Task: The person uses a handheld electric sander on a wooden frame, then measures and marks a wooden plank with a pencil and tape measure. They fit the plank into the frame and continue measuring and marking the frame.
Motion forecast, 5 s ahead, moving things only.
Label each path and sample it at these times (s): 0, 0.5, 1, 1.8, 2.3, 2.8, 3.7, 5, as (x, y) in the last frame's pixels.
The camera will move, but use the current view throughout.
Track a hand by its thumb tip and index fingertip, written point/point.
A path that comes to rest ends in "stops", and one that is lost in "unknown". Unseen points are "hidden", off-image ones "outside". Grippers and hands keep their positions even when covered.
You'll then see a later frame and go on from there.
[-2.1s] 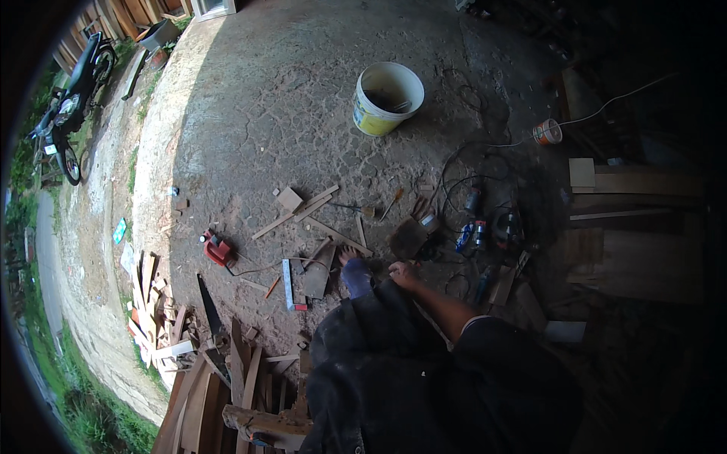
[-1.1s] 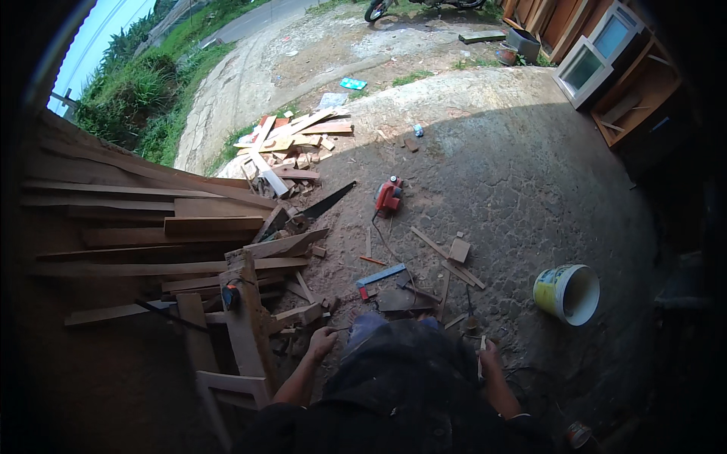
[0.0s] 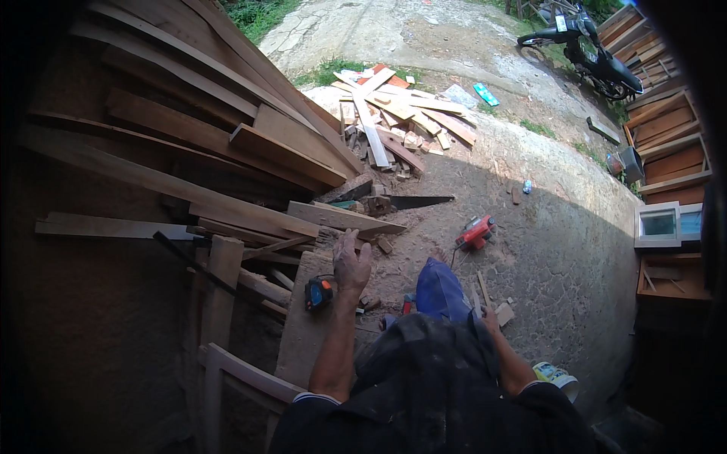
thin pale wooden stick: (477, 302) (480, 222) (443, 196) (446, 181) stops
wide pale wooden plank: (450, 125) (450, 125) (450, 125) (450, 125) (445, 127) (451, 111) (485, 78) (483, 105)
left hand: (367, 247)/(356, 233) (417, 274)/(406, 270) (418, 281)/(399, 282) (472, 162)/(460, 159) (476, 146)/(469, 148) (481, 143)/(474, 145) (535, 127)/(522, 133) (525, 147)/(523, 154)
right hand: (475, 318)/(479, 308) (488, 225)/(483, 219) (449, 203)/(449, 201) (496, 173)/(493, 173) (473, 137)/(472, 136) (469, 133)/(471, 138) (483, 73)/(476, 77) (468, 88)/(461, 96)

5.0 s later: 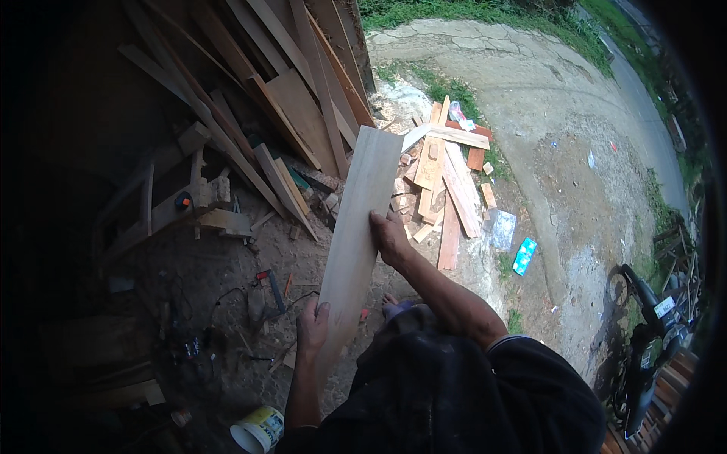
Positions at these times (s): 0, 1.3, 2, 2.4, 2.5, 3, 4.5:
wide pale wooden plank: (356, 238) (441, 298) (440, 296) (429, 302) (428, 304) (424, 308) hidden
pale pink wooden plank: (459, 193) (456, 186) (441, 171) stops
long reddish wooden plank: (450, 229) (450, 229) (451, 217) (441, 195) (436, 188) (418, 206) (447, 207)
left hand: (327, 304)/(327, 305) (431, 361)/(430, 372) (430, 357)/(430, 367) (416, 362)/(416, 372) (411, 363)/(412, 372) (412, 372)/(413, 379) unknown
right hand: (372, 213)/(366, 211) (466, 234)/(474, 231) (450, 237)/(457, 239) (434, 220)/(434, 220) (425, 214)/(426, 214) (415, 222)/(418, 220) (416, 255)/(414, 253)

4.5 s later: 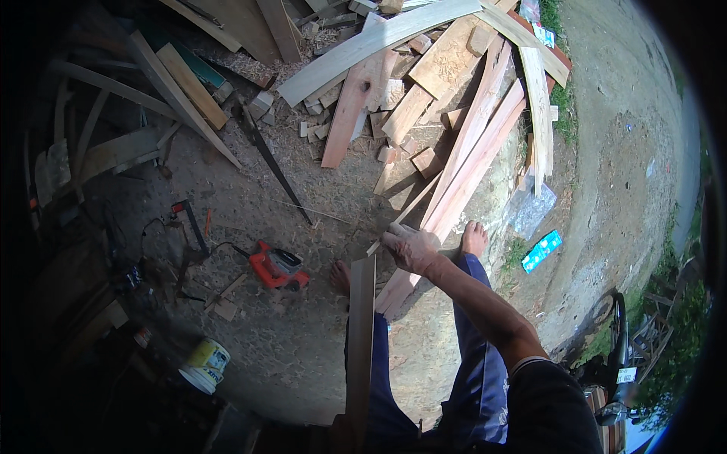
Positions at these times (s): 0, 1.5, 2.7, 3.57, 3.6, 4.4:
wide pale wooden plank: hidden (353, 191) (152, 191) (170, 206) (169, 208) (149, 243)
narrow reddish-brown wood strip: (404, 212) (441, 447) hidden hidden hidden hidden
right hand: (393, 244)/(391, 239) outside unknown

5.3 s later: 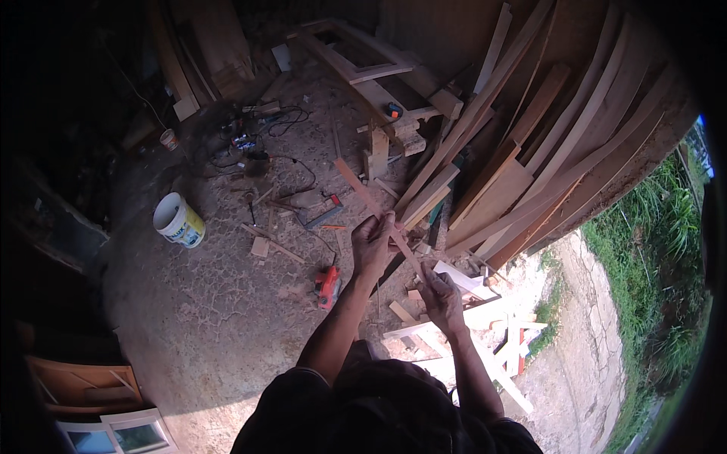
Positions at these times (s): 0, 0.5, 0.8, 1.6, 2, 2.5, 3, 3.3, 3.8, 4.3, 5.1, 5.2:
narrow reddish-brown wood strip: (384, 220) (326, 212) (293, 210) (297, 213) (283, 141) (262, 118) (286, 119) (273, 106) (274, 109) (280, 133) (294, 132) (303, 117)
tapered brown wood offcut: hidden hidden hidden hidden (447, 267) hidden hidden hidden (389, 377) stops
left hand: (389, 214)/(392, 214) (289, 176)/(291, 182) (354, 246)/(355, 232) (363, 245)/(361, 245) (303, 138)/(305, 132) (211, 128)/(208, 130) (244, 156)/(240, 158) (267, 117)/(257, 119) (288, 99)/(279, 101) (286, 131)/(287, 132) (278, 144)/(278, 148) (289, 129)/(290, 132)
right hand: (420, 288)/(423, 268) (392, 282)/(388, 278) (375, 268)/(370, 260) (394, 259)/(387, 255) (446, 258)/(449, 258) (360, 142)/(357, 141) (314, 89)/(314, 95) (305, 83)/(306, 86) (284, 89)/(285, 93) (288, 103)/(290, 107) (283, 99)/(285, 102) (276, 96)/(277, 99)

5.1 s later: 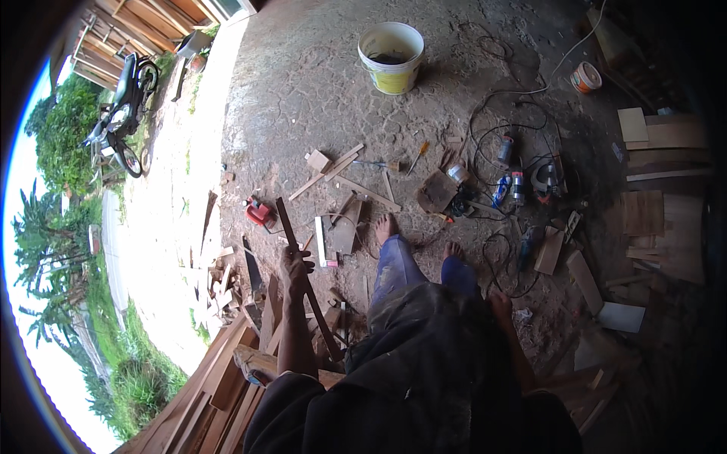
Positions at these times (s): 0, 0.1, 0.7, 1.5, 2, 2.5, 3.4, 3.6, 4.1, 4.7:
narrow reddish-brown wood strip: (307, 281) (293, 311) (333, 409) (355, 401) (406, 421) (391, 418) (363, 411) (361, 418) (310, 396) (296, 383)
long wood chisel: hidden hidden hidden (334, 303) (334, 303) (347, 306) (288, 351) (287, 372) (267, 402) (262, 409)
left hand: (298, 251)/(300, 249) (275, 279)/(279, 277) (340, 396)/(334, 397) (363, 401)/(358, 407) (375, 414)/(376, 419) (385, 416)/(385, 424) (375, 404)/(371, 409) (374, 409)/(370, 414) (321, 374)/(313, 383) (310, 359)/(304, 373)
right hand: (491, 294)/(490, 293) (508, 288)/(506, 285) (477, 236)/(476, 232) (397, 271)/(399, 267) (359, 290)/(361, 288) (352, 287)/(353, 284) (307, 328)/(305, 323) (302, 357)/(295, 346) (259, 388)/(252, 391) (256, 412)/(251, 408)

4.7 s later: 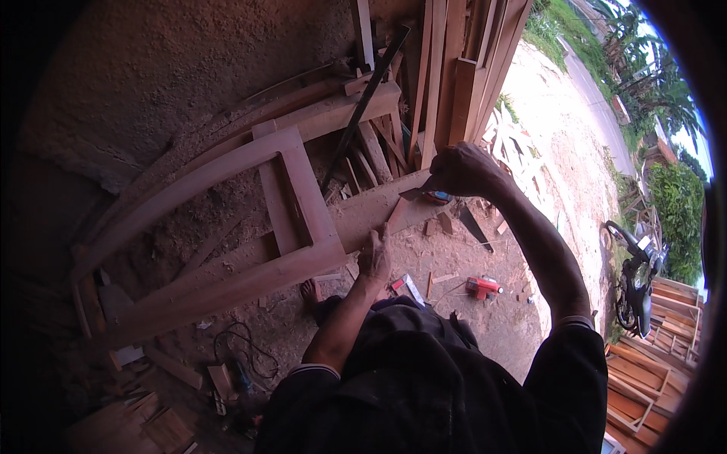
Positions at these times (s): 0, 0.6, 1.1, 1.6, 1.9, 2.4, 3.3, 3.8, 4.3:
narrow reddish-brown wood strip: (389, 225) (390, 227) (394, 227) (407, 239) (407, 239) (407, 239) (365, 284) (330, 279) (274, 284)
long wood chisel: (425, 187) (419, 189) (414, 188) (419, 184) (417, 184) (408, 186) (418, 192) (438, 197) (380, 212)
left hand: (384, 247)/(382, 224) (385, 245)/(382, 231) (397, 234)/(385, 215) (449, 178)/(441, 142) (439, 175)/(438, 147) (437, 184)/(435, 157) (379, 240)/(379, 256) (323, 281)/(330, 287) (271, 297)/(281, 297)
right hand: (434, 183)/(442, 180) (426, 177)/(429, 172) (418, 169)/(417, 166) (397, 151)/(396, 128) (384, 118)/(382, 85) (387, 159)/(379, 150) (404, 169)/(402, 166) (458, 199)/(451, 193) (405, 239)/(406, 216)

